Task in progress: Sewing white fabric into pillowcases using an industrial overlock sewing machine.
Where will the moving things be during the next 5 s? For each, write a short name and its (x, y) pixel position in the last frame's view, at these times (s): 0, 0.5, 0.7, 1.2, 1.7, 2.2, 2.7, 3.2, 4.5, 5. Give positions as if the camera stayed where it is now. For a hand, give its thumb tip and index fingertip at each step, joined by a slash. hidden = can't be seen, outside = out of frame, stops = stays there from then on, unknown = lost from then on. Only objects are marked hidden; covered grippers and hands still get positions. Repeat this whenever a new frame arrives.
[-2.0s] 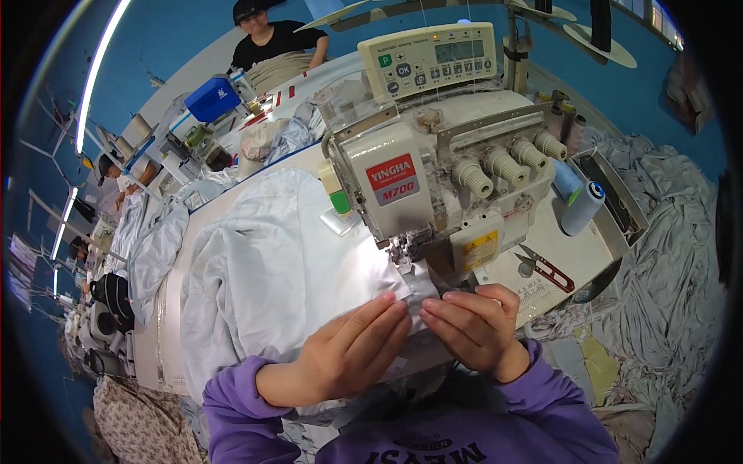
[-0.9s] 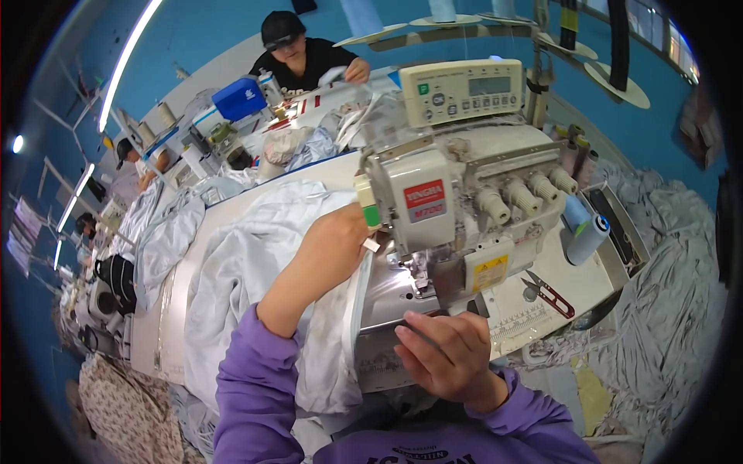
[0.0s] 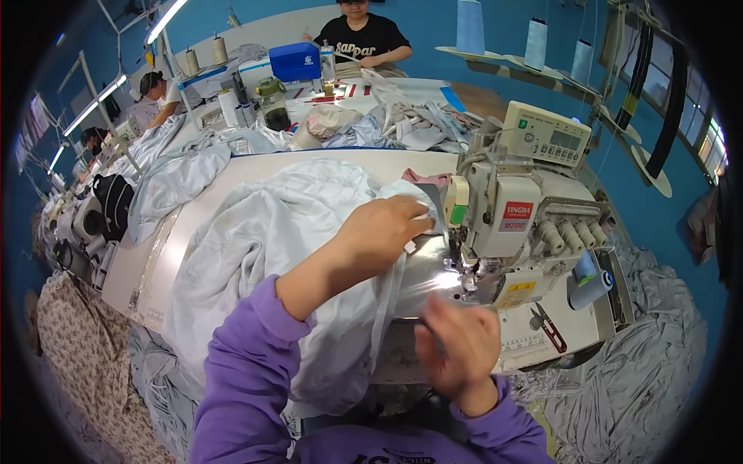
white and pale blue pillowcase fabric: (279, 238) (262, 246) (256, 266) (298, 385) (328, 400) (263, 368) outside outside outside outside
white and pale blue pillowcase fabric: hidden hidden hidden hidden hidden hidden hidden hidden (303, 441) (282, 437)
left hand: (408, 235)/(426, 224) (403, 261)/(410, 246) (405, 277)/(411, 261) (250, 385)/(260, 382) (284, 366)/(282, 360) (287, 444)/(212, 411) unknown
right hand: (427, 328)/(431, 311) (326, 382)/(318, 348) (322, 381)/(307, 337) (456, 380)/(456, 361) (358, 396)/(335, 351) (260, 401)/(248, 384) (239, 409)/(233, 402) (263, 423)/(262, 420) (217, 374)/(179, 330) (227, 360)/(180, 335)

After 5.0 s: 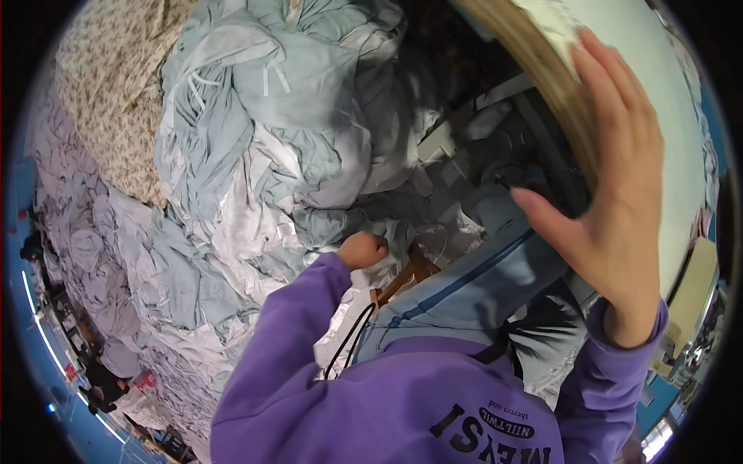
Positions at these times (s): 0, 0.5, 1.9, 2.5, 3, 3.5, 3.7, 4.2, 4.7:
white and pale blue pillowcase fabric: (342, 229) (374, 395) (574, 455) (505, 316) hidden (137, 453) outside outside hidden
left hand: (385, 255)/(384, 250) (336, 424)/(332, 396) (448, 286)/(483, 261) (520, 265)/(521, 249) unknown
right hand: (557, 179)/(571, 45) (416, 350)/(418, 307) outside outside outside (476, 320)/(495, 267) unknown

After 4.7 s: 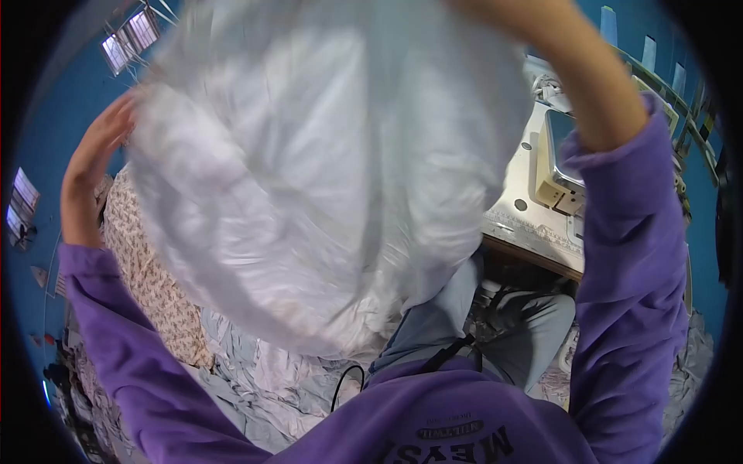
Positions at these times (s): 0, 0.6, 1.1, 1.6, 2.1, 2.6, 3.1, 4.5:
white and pale blue pillowcase fabric: (325, 174) (309, 254) (205, 259) (247, 265) (210, 254) (279, 225) (537, 177) (521, 302)
left hand: (127, 125)/(141, 102) (209, 213)/(189, 161) (85, 197)/(77, 139) (187, 243)/(180, 180) (105, 192)/(99, 163) (112, 60)/(131, 45) (614, 90)/(583, 87) (525, 289)/(535, 261)
right hand: outside (353, 209)/(354, 192) (367, 317)/(367, 301) (300, 256)/(299, 246) (332, 279)/(339, 264) (536, 141)/(510, 126) (539, 145)/(516, 134) (512, 290)/(513, 279)

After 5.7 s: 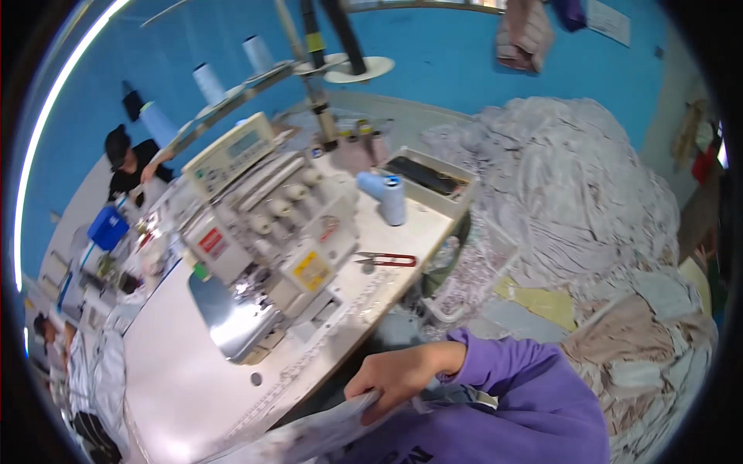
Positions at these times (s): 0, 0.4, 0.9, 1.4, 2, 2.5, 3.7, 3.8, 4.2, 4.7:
white and pale blue pillowcase fabric: (308, 435) (228, 382) (249, 404) (245, 389) (265, 389) (265, 378) (272, 385) (270, 385) (254, 371) (261, 369)
right hand: (364, 416)/(355, 403) (266, 320)/(265, 304) (260, 304)/(268, 297) (290, 343)/(276, 333) (275, 319)/(283, 314) (274, 292)/(285, 295) (302, 340)/(303, 342) (298, 338)/(299, 341) (285, 331)/(298, 342) (287, 330)/(300, 338)

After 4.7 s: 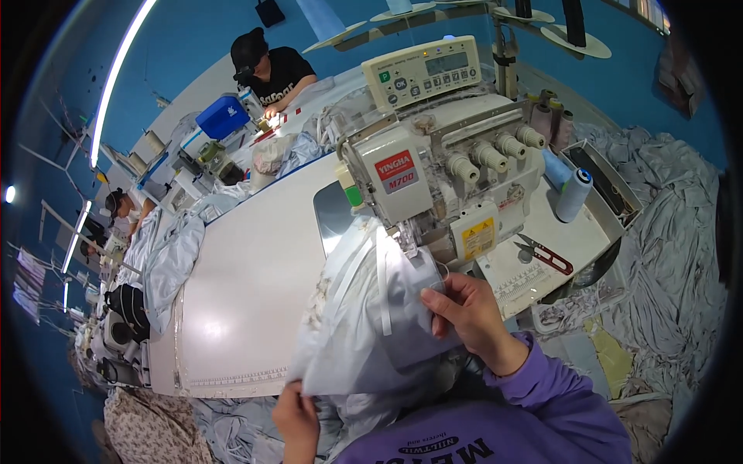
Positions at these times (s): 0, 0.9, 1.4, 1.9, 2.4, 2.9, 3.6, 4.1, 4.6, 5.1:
white and pale blue pillowcase fabric: (366, 319) (322, 288) (309, 271) (327, 296) (324, 301) (330, 303) (304, 283) (324, 286) (320, 307) (331, 303)
left hand: (313, 392)/(305, 383) (192, 211)/(184, 216) (157, 115)/(156, 122) (301, 361)/(293, 352) (195, 265)/(196, 264) (221, 289)/(219, 280) (153, 176)/(153, 170) (278, 310)/(263, 270) (208, 290)/(212, 295) (290, 280)/(277, 264)

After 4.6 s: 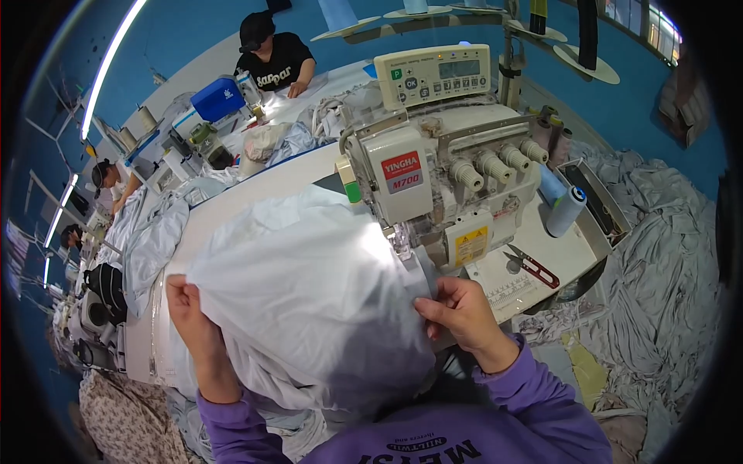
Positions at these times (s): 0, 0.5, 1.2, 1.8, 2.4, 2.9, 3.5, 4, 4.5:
white and pale blue pillowcase fabric: (308, 302) (319, 298) (319, 293) (321, 299) (327, 306) (308, 275) (326, 304) (325, 282) (309, 263)
left hand: (190, 276)/(194, 282) (277, 271)/(264, 253) (208, 194)/(209, 185) (226, 215)/(225, 202) (249, 250)/(246, 236) (195, 143)/(188, 132) (251, 234)/(251, 233) (220, 150)/(220, 151) (179, 85)/(174, 91)

